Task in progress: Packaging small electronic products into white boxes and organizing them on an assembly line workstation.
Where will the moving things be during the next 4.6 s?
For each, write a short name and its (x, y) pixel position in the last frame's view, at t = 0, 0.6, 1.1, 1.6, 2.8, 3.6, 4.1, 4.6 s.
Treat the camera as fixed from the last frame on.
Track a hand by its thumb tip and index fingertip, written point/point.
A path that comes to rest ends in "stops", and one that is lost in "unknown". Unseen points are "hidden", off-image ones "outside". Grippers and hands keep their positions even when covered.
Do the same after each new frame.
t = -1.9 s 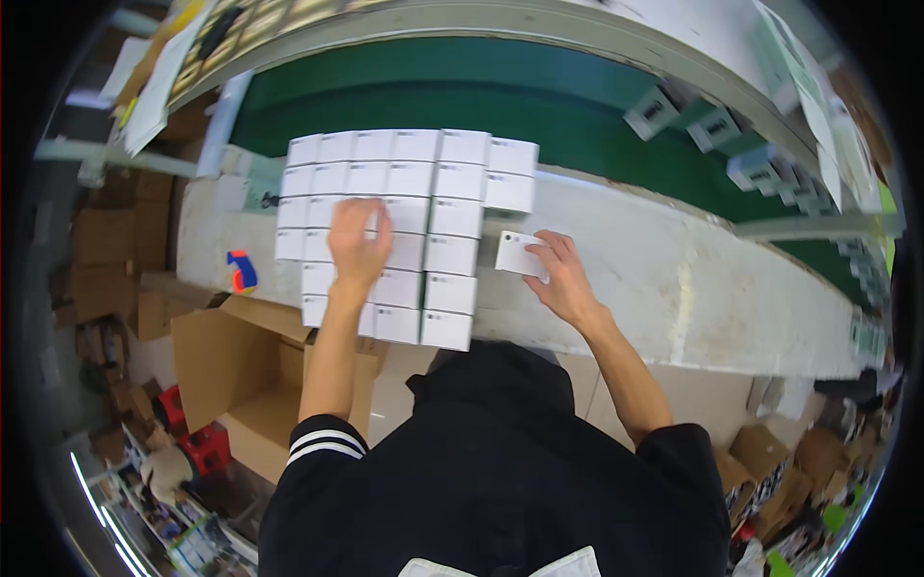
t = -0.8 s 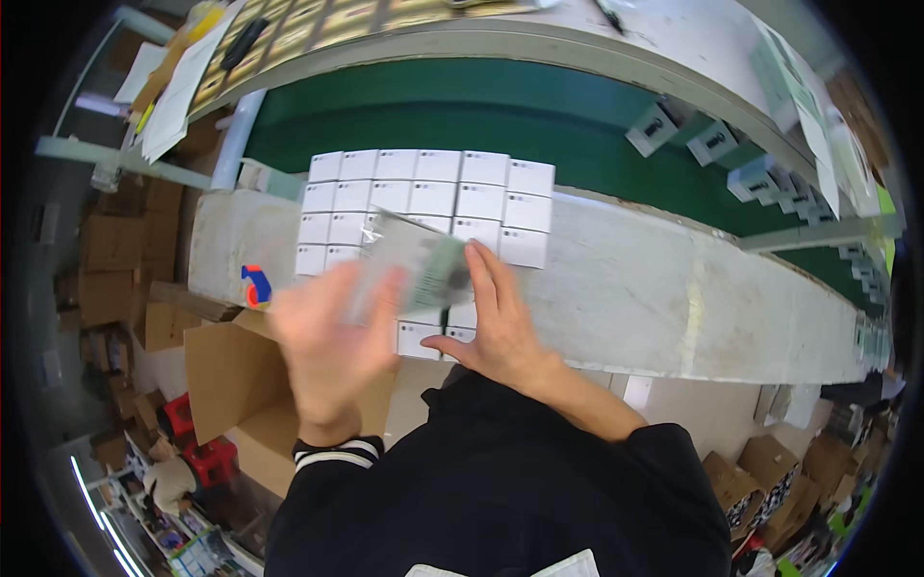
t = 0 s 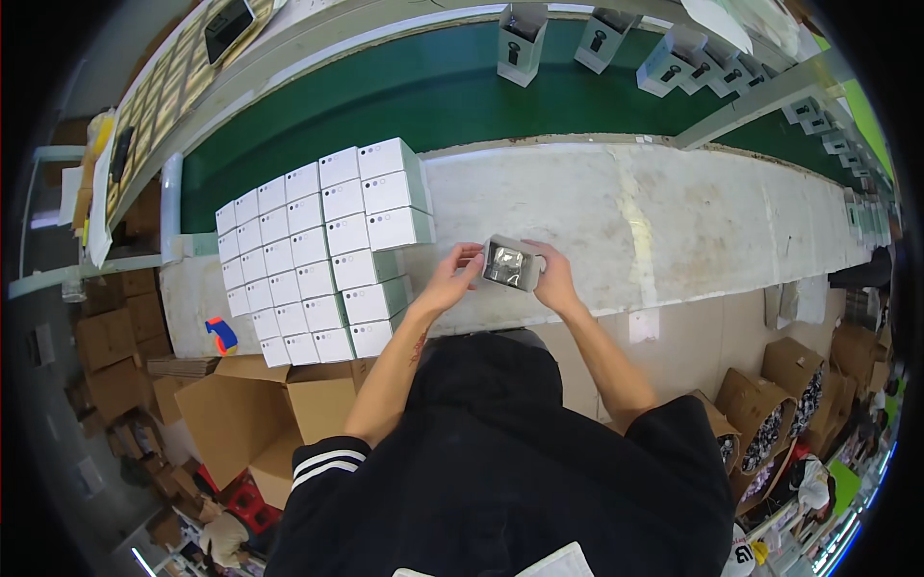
small white and green product box: (511, 264) (486, 270) (485, 268) (489, 270) (421, 264) (406, 265) (395, 266) (395, 266)
small white and green product box: hidden hidden hidden hidden (212, 239) (330, 306) (539, 265) (534, 250)
left hand: (480, 258)/(482, 243) (464, 267)/(478, 248) (474, 289)/(482, 261) (473, 286)/(480, 269) (210, 240)/(197, 240) (356, 353)/(345, 347) (513, 264)/(507, 243) (512, 255)/(522, 230)
right hand: (525, 267)/(519, 243) (510, 270)/(498, 258) (495, 294)/(494, 269) (495, 295)/(492, 272) (444, 289)/(431, 266) (387, 338)/(383, 270) (554, 280)/(550, 236) (547, 249)/(542, 228)

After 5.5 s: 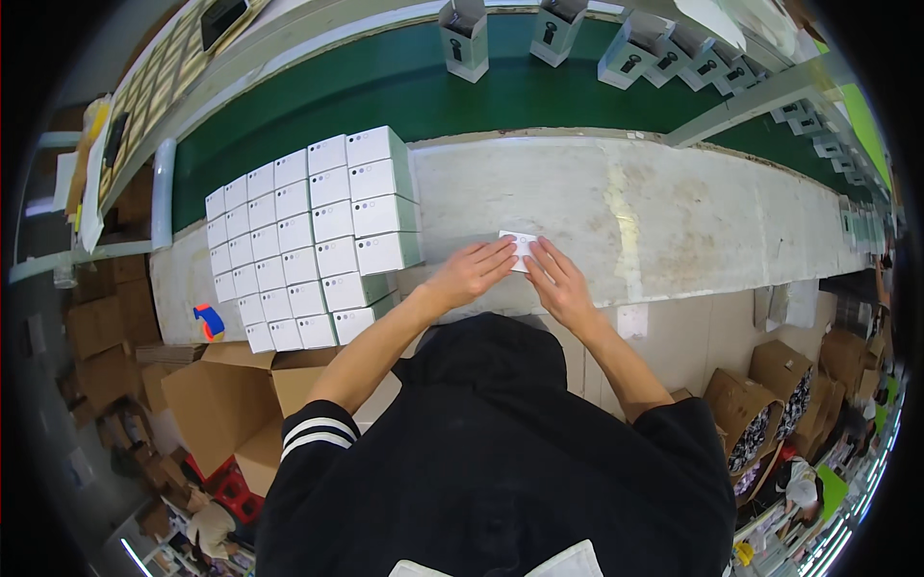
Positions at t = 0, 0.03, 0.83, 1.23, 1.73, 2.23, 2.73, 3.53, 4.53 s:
small white and green product box: (518, 251) (519, 252) (491, 266) (386, 289) stops
small white and green product box: (465, 43) (465, 43) (465, 43) (465, 43) (465, 43) (446, 58) (495, 245) stops
left hand: (504, 277)/(512, 260) (503, 277)/(512, 261) (484, 301)/(495, 281) (407, 318)/(401, 309) (434, 306)/(405, 297) (423, 305)/(403, 300) (469, 254)/(464, 236) (484, 264)/(487, 236) (494, 269)/(492, 243)
right hand: (529, 279)/(526, 260) (529, 280)/(526, 261) (511, 286)/(508, 260) (426, 307)/(411, 290) (467, 117)/(484, 95) (455, 77)/(464, 46) (523, 263)/(507, 224) (525, 246)/(504, 234) (520, 260)/(498, 244)

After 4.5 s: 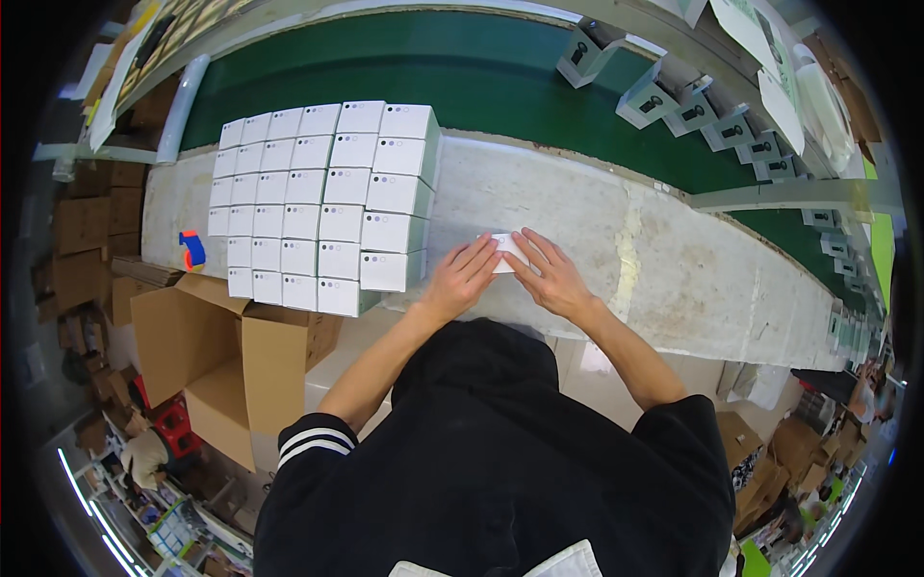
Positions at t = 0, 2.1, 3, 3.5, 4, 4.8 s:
small white and green product box: (508, 252) (455, 128) stops
small white and green product box: (585, 55) (528, 234) stops
left hand: (493, 276)/(499, 252) (491, 236)/(493, 221) (514, 236)/(511, 221) (506, 229)/(506, 212) (518, 266)/(516, 228) (510, 265)/(521, 248)
right hand: (520, 275)/(504, 254) (542, 262)/(540, 218) (534, 224)/(533, 220) (540, 231)/(536, 218) (542, 263)/(534, 228) (537, 264)/(526, 243)

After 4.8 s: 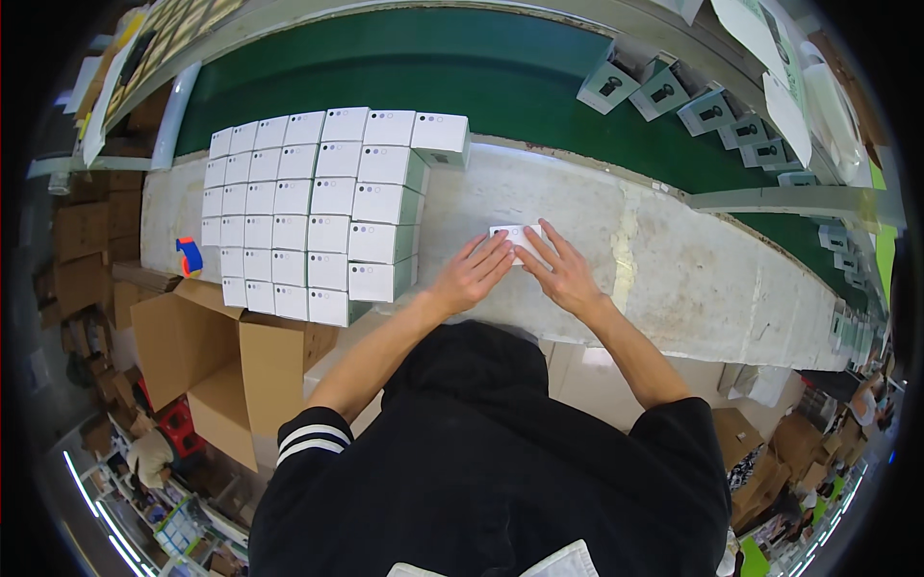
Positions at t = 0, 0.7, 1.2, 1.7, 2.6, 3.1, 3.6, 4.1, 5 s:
small white and green product box: (515, 242) (483, 219) (434, 168) stops
small white and green product box: (608, 82) (608, 82) (608, 82) (576, 121) (499, 246) (506, 246) (508, 244) (507, 250) (424, 209)
left hand: (500, 271)/(511, 254) (465, 253)/(472, 244) (421, 279)/(427, 269) (479, 264)/(482, 253) (474, 238)/(478, 217) (494, 270)/(496, 234) (493, 269)/(497, 235) (491, 278)/(500, 244) (437, 251)/(445, 223)
right hand: (528, 269)/(516, 248) (501, 246)/(495, 215) (567, 97)/(587, 91) (592, 137)/(591, 149) (517, 241)/(517, 222) (517, 267)/(507, 236) (519, 267)/(502, 237) (524, 279)/(504, 245) (501, 184)/(514, 158)

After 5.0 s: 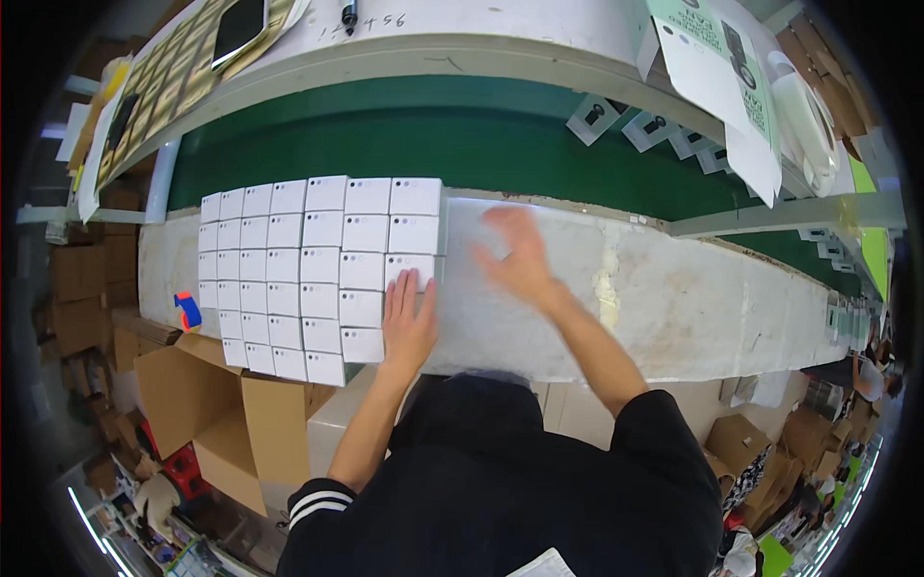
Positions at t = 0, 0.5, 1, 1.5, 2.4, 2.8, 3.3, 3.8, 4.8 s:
small white and green product box: (593, 118) (588, 125) (502, 319) (490, 330) (491, 330) (490, 329) (494, 327) (416, 318) (409, 311)
small white and green product box: (647, 130) (647, 130) (647, 130) (647, 130) (647, 130) (647, 130) (647, 130) (647, 130) (566, 219)
left hand: (426, 308)/(431, 281) (440, 318)/(442, 297) (477, 308)/(480, 293) (479, 313)/(486, 292) (487, 343)/(491, 314) (486, 340)/(491, 313) (491, 345)/(494, 314) (425, 338)/(426, 317) (482, 298)/(473, 275)
right hand: (482, 242)/(492, 215) (606, 125)/(611, 128) (527, 314)/(524, 306) (511, 311)/(511, 295) (507, 343)/(494, 323) (510, 343)/(493, 324) (514, 343)/(497, 325) (440, 344)/(434, 320) (586, 229)/(584, 226)

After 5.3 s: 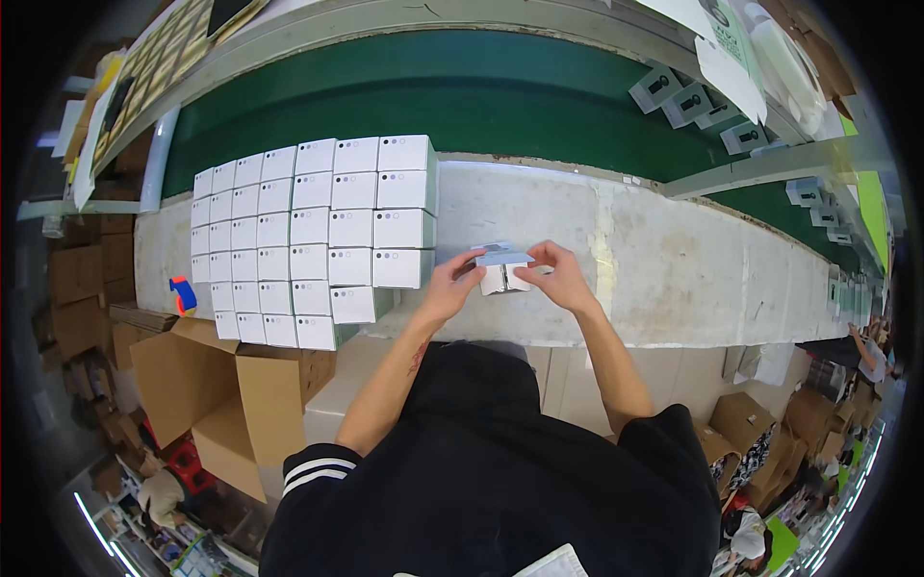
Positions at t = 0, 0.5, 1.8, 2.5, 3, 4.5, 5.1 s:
small white and green product box: (504, 270) (503, 270) (367, 361) (374, 337) (349, 345) (358, 339) (358, 339)
small white and green product box: (687, 105) (687, 105) (687, 105) (687, 105) hidden (633, 258) (612, 293)
left hand: (479, 268)/(481, 251) (489, 285)/(490, 259) (368, 363)/(372, 356) (368, 329)/(383, 318) (347, 339)/(357, 328) (562, 287)/(555, 237) (562, 283)/(561, 260)
right hand: (522, 267)/(525, 257) (516, 282)/(505, 260) (420, 369)/(401, 334) (578, 242)/(583, 236) (672, 91)/(677, 83) (622, 252)/(619, 248) (587, 297)/(590, 279)

